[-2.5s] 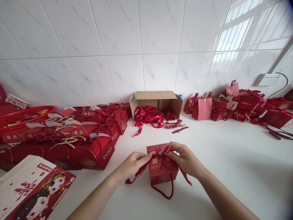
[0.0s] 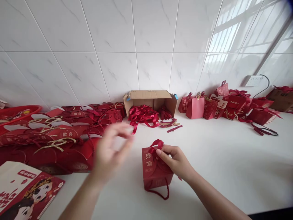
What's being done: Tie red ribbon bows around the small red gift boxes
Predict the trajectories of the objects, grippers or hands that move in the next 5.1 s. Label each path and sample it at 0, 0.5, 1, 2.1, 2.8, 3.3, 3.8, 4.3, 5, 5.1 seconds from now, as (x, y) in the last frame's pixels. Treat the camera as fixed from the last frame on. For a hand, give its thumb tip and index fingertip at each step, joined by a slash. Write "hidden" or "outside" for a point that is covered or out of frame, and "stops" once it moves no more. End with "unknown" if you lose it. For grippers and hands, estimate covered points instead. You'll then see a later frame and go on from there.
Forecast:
red gift box with cord handles: (157, 169) (157, 171) (157, 172) (159, 172) (156, 178) (159, 179) (159, 177) (159, 178) stops
red satin ribbon: (157, 146) (157, 147) (156, 149) (157, 151) (161, 161) (161, 164) (158, 167) (159, 168) (160, 165) (160, 166)
left hand: (131, 135)/(129, 128) (156, 152)/(155, 151) (155, 156)/(156, 154) (157, 150)/(157, 145) (154, 159)/(155, 160) (154, 162)/(157, 162) (148, 158)/(153, 159) (152, 164)/(152, 164) (158, 161)/(152, 162) (160, 158)/(153, 163)
right hand: (157, 150)/(159, 162) (158, 151)/(161, 165) (159, 150)/(160, 151) (157, 152)/(157, 164) (168, 158)/(164, 155) (160, 156)/(158, 156) (169, 163)/(153, 167) (166, 165)/(155, 174) (166, 167)/(158, 178) (167, 163)/(159, 177)

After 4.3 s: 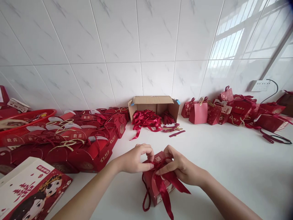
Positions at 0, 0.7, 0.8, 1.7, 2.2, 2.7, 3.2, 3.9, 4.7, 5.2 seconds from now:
red gift box with cord handles: (159, 180) (151, 173) (150, 174) (140, 160) (145, 151) (147, 149) (146, 147) (143, 152) (143, 147) (143, 149)
red satin ribbon: (159, 170) (155, 163) (154, 164) (146, 158) (149, 153) (151, 152) (151, 151) (149, 155) stops
left hand: (152, 166)/(153, 166) (158, 163)/(153, 164) (160, 160)/(153, 165) (161, 166)/(156, 164) (160, 167)/(153, 168) (159, 161)/(153, 166) (161, 170)/(155, 166) (163, 175)/(157, 166) (157, 170)/(144, 167) (157, 171)/(146, 169)
right hand: (166, 168)/(155, 175) (165, 169)/(158, 179) (166, 166)/(159, 178) (165, 162)/(164, 165) (167, 156)/(170, 164) (170, 157)/(170, 163) (169, 158)/(170, 164) (169, 160)/(170, 166) (170, 161)/(167, 166) (171, 161)/(170, 168)

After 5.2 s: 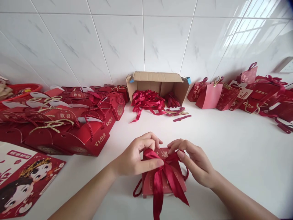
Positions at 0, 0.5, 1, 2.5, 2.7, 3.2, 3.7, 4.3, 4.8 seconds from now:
red gift box with cord handles: (163, 174) (160, 174) (159, 172) (175, 164) (277, 119) stops
red satin ribbon: hidden hidden (161, 159) (175, 155) outside stops
cartoon couple gift box: (25, 178) (25, 178) (25, 178) (25, 178) (25, 178) (91, 172) (128, 168) (151, 133) (152, 135)
left hand: (163, 164)/(148, 161) (162, 156)/(149, 159) (168, 166)/(162, 158) (149, 135)/(142, 119) (156, 139)/(146, 119) unknown
right hand: (180, 152)/(179, 160) (180, 153)/(179, 160) (180, 152)/(180, 159) (189, 169)/(190, 136) (230, 146)/(260, 139) (205, 174)/(210, 161) (205, 168)/(204, 161) (196, 98)/(191, 96) (168, 114)/(165, 113)

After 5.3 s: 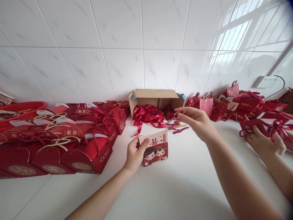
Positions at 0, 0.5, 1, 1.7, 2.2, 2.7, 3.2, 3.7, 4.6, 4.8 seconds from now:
cartoon couple gift box: (154, 149) (152, 149) (151, 146) (151, 146) (151, 146) (152, 149) (161, 162) (162, 166) (164, 163) (164, 161)
dark red handle strap: (173, 118) (165, 172) (172, 196) (168, 198) (163, 178) (164, 169) (164, 160) (164, 156) (166, 159) (152, 157)
left hand: (149, 139)/(148, 138) (146, 157)/(147, 151) (159, 175)/(163, 179) (159, 171)/(162, 175) (155, 170)/(161, 175) (149, 146)/(133, 127) (155, 155)/(153, 140) (156, 154)/(159, 153) (159, 159)/(152, 146) (155, 157)/(153, 152)
right hand: (178, 114)/(175, 110) (179, 149)/(179, 151) (167, 179)/(167, 182) (166, 179)/(165, 175) (164, 180)/(167, 176) (167, 163)/(170, 163) (166, 161)/(168, 163) (167, 158)/(167, 160) (169, 160)/(177, 159) (172, 158)/(179, 158)

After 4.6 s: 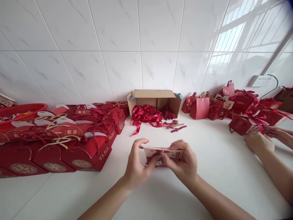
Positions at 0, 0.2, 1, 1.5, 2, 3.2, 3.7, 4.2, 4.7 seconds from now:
cartoon couple gift box: (160, 157) (160, 156) (161, 162) (160, 160) (160, 164) (161, 166) (160, 170) stops
dark red handle strap: (162, 154) (149, 152) (149, 166) (151, 173) (149, 172) (156, 166) (156, 168) (154, 158) (158, 151)
left hand: (156, 155)/(149, 142) (152, 153)/(150, 148) (145, 163)/(154, 166) (150, 169)/(158, 164) (151, 168)/(157, 166) (158, 162)/(149, 150) (155, 168)/(154, 152) (154, 160)/(158, 157) (151, 159)/(146, 140)
right hand: (165, 154)/(172, 153) (168, 152)/(174, 152) (162, 175)/(165, 176) (163, 172)/(167, 170) (164, 173)/(168, 170) (167, 163)/(175, 164) (166, 166)/(173, 159) (166, 160)/(177, 162) (173, 178)/(164, 151)

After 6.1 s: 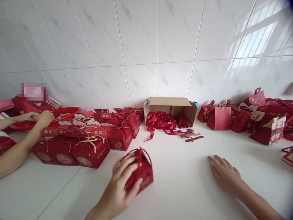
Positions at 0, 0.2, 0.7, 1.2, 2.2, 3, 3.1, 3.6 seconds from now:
red gift box with cord handles: (138, 171) (157, 173) (160, 174) (159, 172) (169, 163) (161, 156) (161, 156) (159, 158)
red satin ribbon: hidden hidden hidden hidden (173, 129) (233, 156) (228, 168) (205, 174)
left hand: (136, 176)/(140, 163) (150, 188)/(171, 191) (150, 177)/(152, 161) (152, 130)/(155, 124) (165, 176)/(162, 146) (155, 158)/(158, 140) (154, 154)/(157, 139) (151, 154)/(161, 149)
right hand: (213, 164)/(209, 157) (212, 164)/(206, 159) (213, 167)/(204, 160) (214, 166)/(204, 159) (177, 132)/(174, 133) (215, 122)/(209, 118) (199, 130)/(195, 128) (180, 148)/(177, 148)

